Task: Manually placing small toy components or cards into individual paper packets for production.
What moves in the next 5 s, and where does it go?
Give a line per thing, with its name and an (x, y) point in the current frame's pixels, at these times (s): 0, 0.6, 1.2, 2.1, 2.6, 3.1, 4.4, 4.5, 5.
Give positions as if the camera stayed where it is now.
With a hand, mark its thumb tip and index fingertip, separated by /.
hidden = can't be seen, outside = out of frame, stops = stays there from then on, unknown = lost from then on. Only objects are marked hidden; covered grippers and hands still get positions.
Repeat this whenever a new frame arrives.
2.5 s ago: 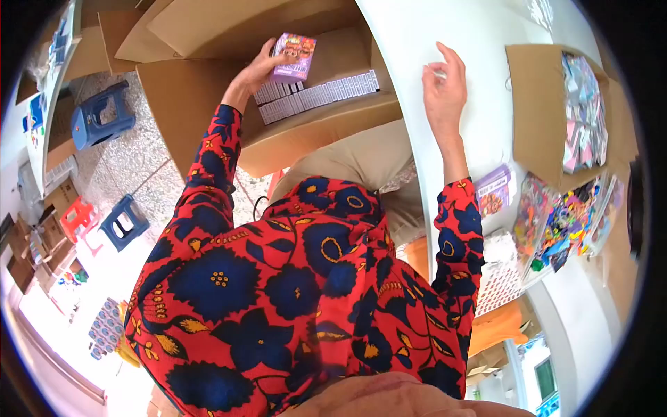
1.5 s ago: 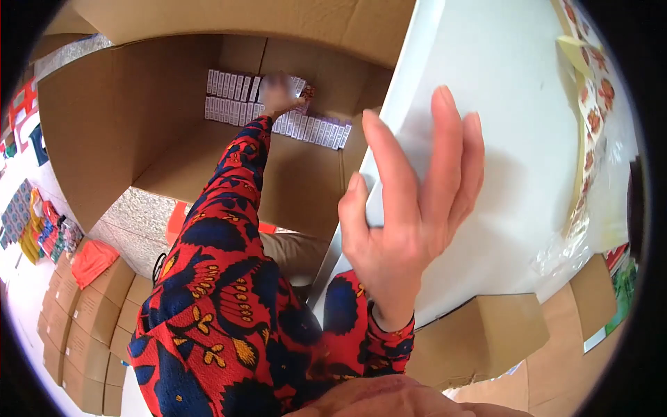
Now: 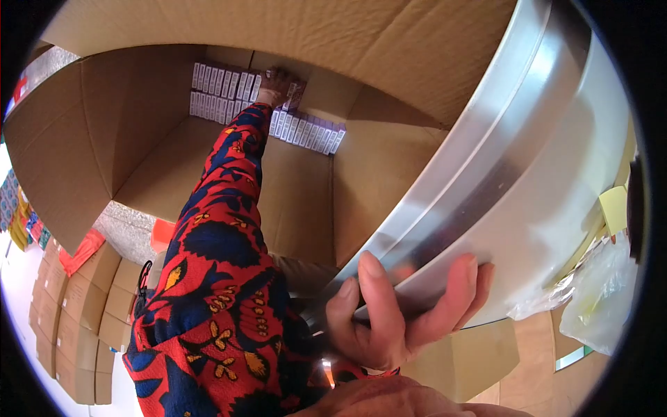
closed purple cartoon box: (295, 94) (291, 93) (286, 98) (286, 98) (297, 97) (265, 86) (267, 169) (267, 169) hidden
left hand: (290, 89)/(289, 74) (287, 104)/(297, 92) (262, 162)/(266, 151) (259, 84)/(275, 79) (288, 102)/(301, 95) (294, 109)/(305, 98) (222, 225)/(232, 198) (212, 216)/(223, 193) (279, 309)/(305, 313)
right hand: (369, 282)/(362, 259) (371, 273)/(372, 238) (386, 236)/(455, 224) (372, 272)/(450, 228) (384, 264)/(465, 209) (379, 265)/(456, 214) (360, 206)/(430, 163) (293, 245)/(331, 220) (281, 352)/(294, 353)

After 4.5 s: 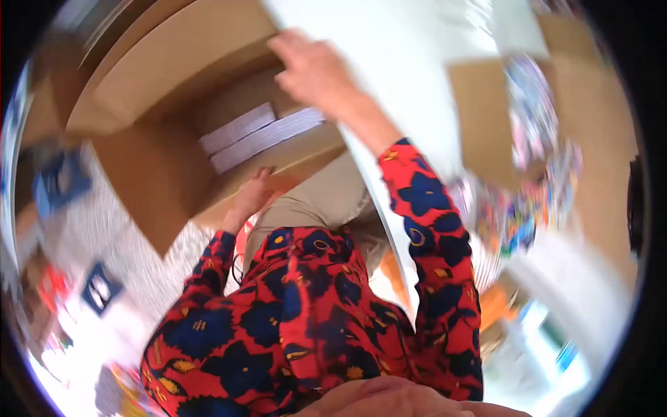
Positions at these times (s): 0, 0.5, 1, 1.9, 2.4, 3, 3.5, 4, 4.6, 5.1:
purple cartoon box with open flaps: (462, 198) (462, 198) (462, 198) (446, 221) (443, 279) (453, 283) (451, 283) (447, 280) (449, 285) (448, 293)
left hand: (269, 192)/(266, 170) (339, 170)/(353, 150) (433, 198)/(445, 171) (424, 210)/(448, 185) (431, 293)/(445, 266) (423, 288)/(456, 241) (429, 283)/(458, 242) (429, 280)/(447, 244) (432, 276)/(467, 261) (427, 276)/(462, 261)
right hand: (279, 79)/(273, 50) (401, 253)/(410, 240) (447, 217)/(463, 213) (458, 217)/(464, 213) (456, 288)/(476, 285) (458, 284)/(475, 267) (440, 295)/(464, 274) (432, 283)/(456, 278) (438, 279)/(454, 278) (447, 294)/(473, 274)

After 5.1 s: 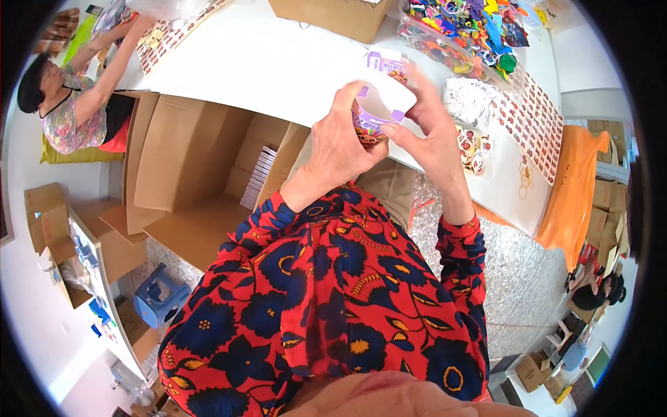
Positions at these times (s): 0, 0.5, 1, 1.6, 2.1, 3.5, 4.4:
purple cartoon box with open flaps: (375, 117) (371, 123) (374, 128) (378, 137) (363, 137) (348, 196) (333, 131)
left hand: (382, 134)/(356, 82) (374, 141)/(352, 81) (374, 148)/(356, 88) (373, 155)/(362, 95) (369, 151)/(353, 97) (342, 185)/(346, 172) (353, 144)/(354, 120)
right hand: (387, 123)/(391, 79) (390, 123)/(378, 102) (392, 124)/(378, 105) (392, 126)/(382, 116) (378, 131)/(368, 117) (363, 185)/(360, 176) (428, 140)/(424, 135)

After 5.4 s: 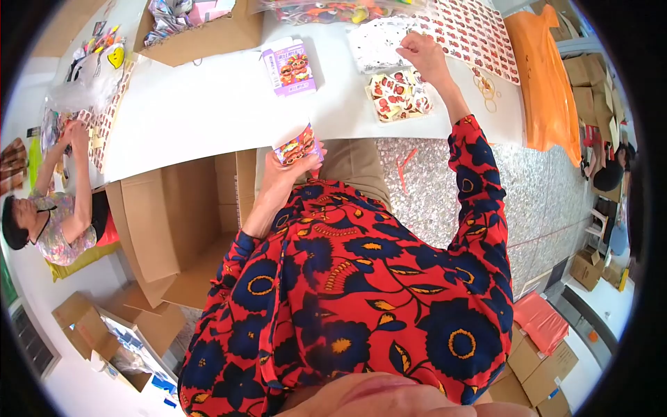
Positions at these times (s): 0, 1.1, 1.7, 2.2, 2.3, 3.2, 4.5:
purple cartoon box with open flaps: (296, 148) (251, 128) (248, 126) (247, 128) (252, 125) (256, 114) (244, 121)
pink Hello Kitty card: hidden (216, 11) outside outside outside outside outside
left hand: (315, 155)/(313, 138) (267, 136)/(267, 128) (265, 132)/(264, 117) (264, 136)/(258, 118) (268, 133)/(264, 115) (272, 124)/(271, 121) (259, 129)/(260, 124)
right hand: (397, 51)/(403, 48) (232, 11)/(228, 2) outside outside outside outside outside

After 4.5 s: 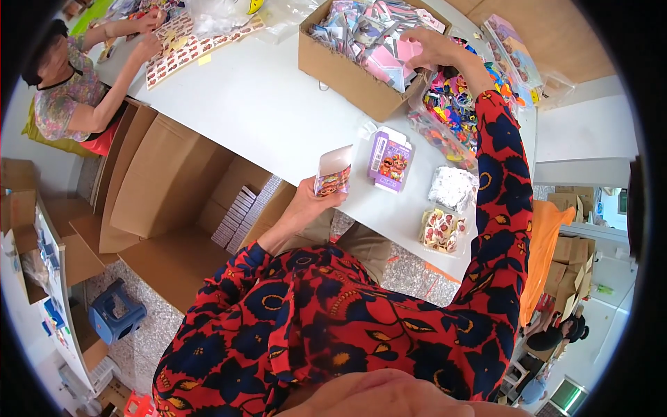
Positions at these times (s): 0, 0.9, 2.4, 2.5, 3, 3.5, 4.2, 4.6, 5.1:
purple cartoon box with open flaps: (333, 177) (343, 191) (358, 213) (360, 215) (358, 218) (353, 215) (328, 213) (343, 218) (348, 224)
pink Hello Kitty card: (410, 49) (405, 150) (393, 193) (395, 193) (388, 201) (361, 203) (331, 199) (347, 205) (353, 212)
left hand: (344, 195)/(343, 189) (354, 211)/(358, 189) (365, 237)/(365, 216) (366, 241)/(367, 223) (365, 243)/(370, 223) (358, 242)/(364, 219) (336, 231)/(339, 216) (348, 238)/(350, 222) (354, 243)/(353, 232)
right hand: (411, 68)/(402, 41) (420, 168)/(407, 99) (397, 205)/(404, 183) (397, 206)/(410, 179) (404, 208)/(412, 183) (397, 221)/(396, 203) (423, 192)/(428, 180) (453, 201)/(459, 192) (450, 198)/(456, 192)

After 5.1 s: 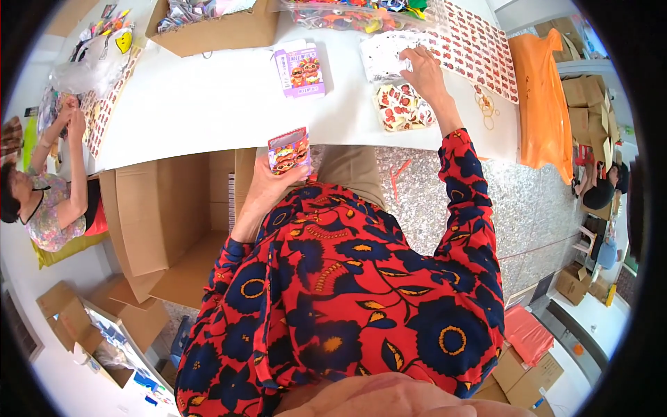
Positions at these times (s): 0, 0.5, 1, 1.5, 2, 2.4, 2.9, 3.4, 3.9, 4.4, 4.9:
purple cartoon box with open flaps: (290, 152) (294, 152) (300, 153) (301, 152) (304, 149) (311, 146) (317, 139) (318, 144) (314, 143) (317, 146) (321, 152)
pink Hello Kitty card: (288, 138) (292, 136) (299, 138) (302, 137) (304, 134) (313, 131) (320, 126) (318, 130) (311, 129) (313, 134) hidden
small white packet: hidden hidden hidden hidden hidden (411, 40) (350, 98) (313, 125) (322, 128) (326, 132) hidden
small red and cream sticker: hidden hidden hidden hidden hidden hidden hidden hidden (406, 94) (398, 96) (331, 146)
left hand: (305, 167)/(302, 157) (308, 166)/(306, 155) (315, 169)/(312, 158) (316, 168)/(313, 157) (317, 166)/(314, 157) (324, 163)/(322, 145) (330, 162)/(326, 135) (332, 165)/(330, 143) (331, 162)/(329, 144) (332, 168)/(330, 144) (332, 168)/(328, 150)
right hand: (404, 70)/(404, 60) (408, 66)/(413, 62) (385, 62)/(384, 51) (378, 48)/(378, 42) (390, 41)/(393, 36) (404, 41)/(406, 38) (360, 96)/(357, 90) (331, 125)/(320, 118) (406, 98)/(406, 88) (399, 96)/(401, 89) (344, 140)/(340, 134)

